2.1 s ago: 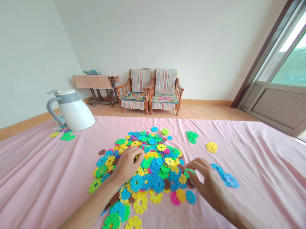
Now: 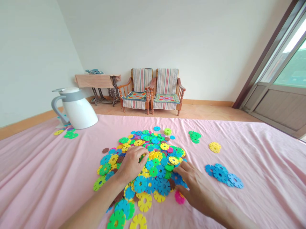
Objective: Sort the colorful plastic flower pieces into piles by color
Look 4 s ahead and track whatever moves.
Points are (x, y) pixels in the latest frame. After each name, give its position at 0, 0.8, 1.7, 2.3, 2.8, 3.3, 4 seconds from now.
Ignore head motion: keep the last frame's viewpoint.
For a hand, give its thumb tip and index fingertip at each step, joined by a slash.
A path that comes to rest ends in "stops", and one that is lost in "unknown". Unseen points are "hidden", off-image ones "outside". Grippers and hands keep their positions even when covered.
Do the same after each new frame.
blue plastic flower piece: (178, 179) (177, 179) (181, 168) (211, 177) (211, 177) (211, 177) hidden
large blue plastic flower piece: (164, 187) (164, 187) (164, 187) (162, 175) (194, 179) (232, 184) hidden
large blue plastic flower piece: hidden hidden hidden (165, 194) (165, 194) (164, 192) (209, 176)
right hand: (179, 183)/(174, 178) (178, 184)/(174, 179) (183, 170)/(177, 171) (165, 174)/(162, 178) (218, 166)/(215, 170) (170, 196)/(164, 188) (209, 171)/(207, 173)

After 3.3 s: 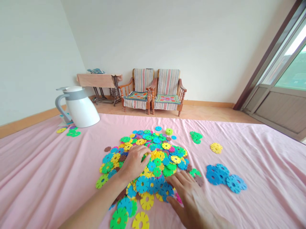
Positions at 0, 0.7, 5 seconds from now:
large blue plastic flower piece: (166, 191) (211, 175) (220, 176)
left hand: (151, 155)/(152, 156) (150, 155)/(152, 156) (159, 128)/(158, 126)
right hand: (172, 195)/(166, 187) (211, 170)/(209, 173) unknown

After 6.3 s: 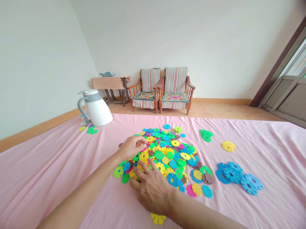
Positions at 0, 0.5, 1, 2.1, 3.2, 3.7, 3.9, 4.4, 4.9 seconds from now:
small blue plastic flower piece: hidden hidden hidden (175, 145) (167, 124) (167, 124) (168, 124) (170, 123) (170, 123)
left hand: (146, 145)/(147, 145) (151, 171)/(158, 163) (158, 172)/(165, 165) (170, 152)/(176, 145) (167, 127)/(166, 124) (167, 127)/(166, 124) (167, 127)/(166, 124) (169, 125)/(169, 121) (192, 187)/(190, 179)
right hand: (135, 190)/(134, 184) (185, 168)/(175, 164) (194, 167)/(189, 161) (198, 163)/(192, 163) unknown

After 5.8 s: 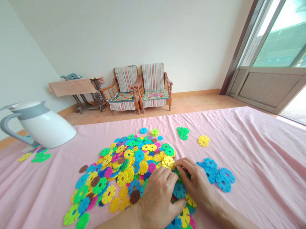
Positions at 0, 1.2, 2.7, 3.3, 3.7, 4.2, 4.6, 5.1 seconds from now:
small blue plastic flower piece: (179, 190) (143, 129) stops
left hand: (184, 202)/(179, 191) (144, 132)/(143, 129) (145, 134)/(145, 128) (146, 132)/(146, 130) (145, 131)/(144, 128) (132, 165)/(146, 154) (136, 169)/(146, 158) (136, 153)/(140, 150)

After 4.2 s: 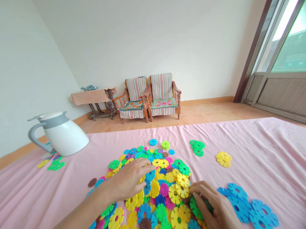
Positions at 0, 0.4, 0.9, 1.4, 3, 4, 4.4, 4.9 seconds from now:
small blue plastic flower piece: (151, 174) (150, 180) (149, 172) (148, 173) (153, 142) stops
left hand: (143, 183)/(158, 171) (147, 189)/(157, 175) (147, 168)/(150, 165) (147, 182)/(150, 171) (152, 144)/(155, 137) outside (164, 219)/(164, 193) outside/(222, 221)
right hand: (195, 195)/(190, 198) (194, 194)/(190, 198) (195, 195)/(190, 198) (194, 195)/(190, 198) (194, 194)/(191, 198) (197, 198)/(190, 189) (198, 196)/(192, 189) (206, 187)/(201, 184)

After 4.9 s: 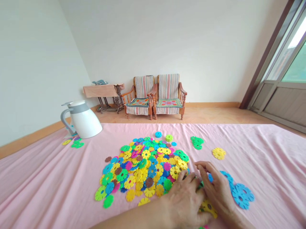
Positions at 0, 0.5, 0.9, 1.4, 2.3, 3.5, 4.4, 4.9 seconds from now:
green plastic flower piece: hidden hidden hidden (183, 179) (191, 151) hidden (196, 146) hidden
green plastic flower piece: hidden hidden hidden hidden hidden (182, 149) (192, 144) hidden
green plastic flower piece: hidden hidden hidden hidden hidden (183, 158) (183, 159) (190, 142)
left hand: (216, 221)/(209, 192) (169, 176)/(172, 174) (152, 163)/(156, 163) (153, 166)/(156, 166) (155, 168)/(159, 167) stops
right hand: (199, 168)/(196, 166) (200, 167)/(195, 167) (199, 168)/(193, 167) (187, 178)/(181, 180) (195, 149)/(192, 154) (188, 150)/(188, 151) (185, 161)/(185, 157) (192, 148)/(190, 147)

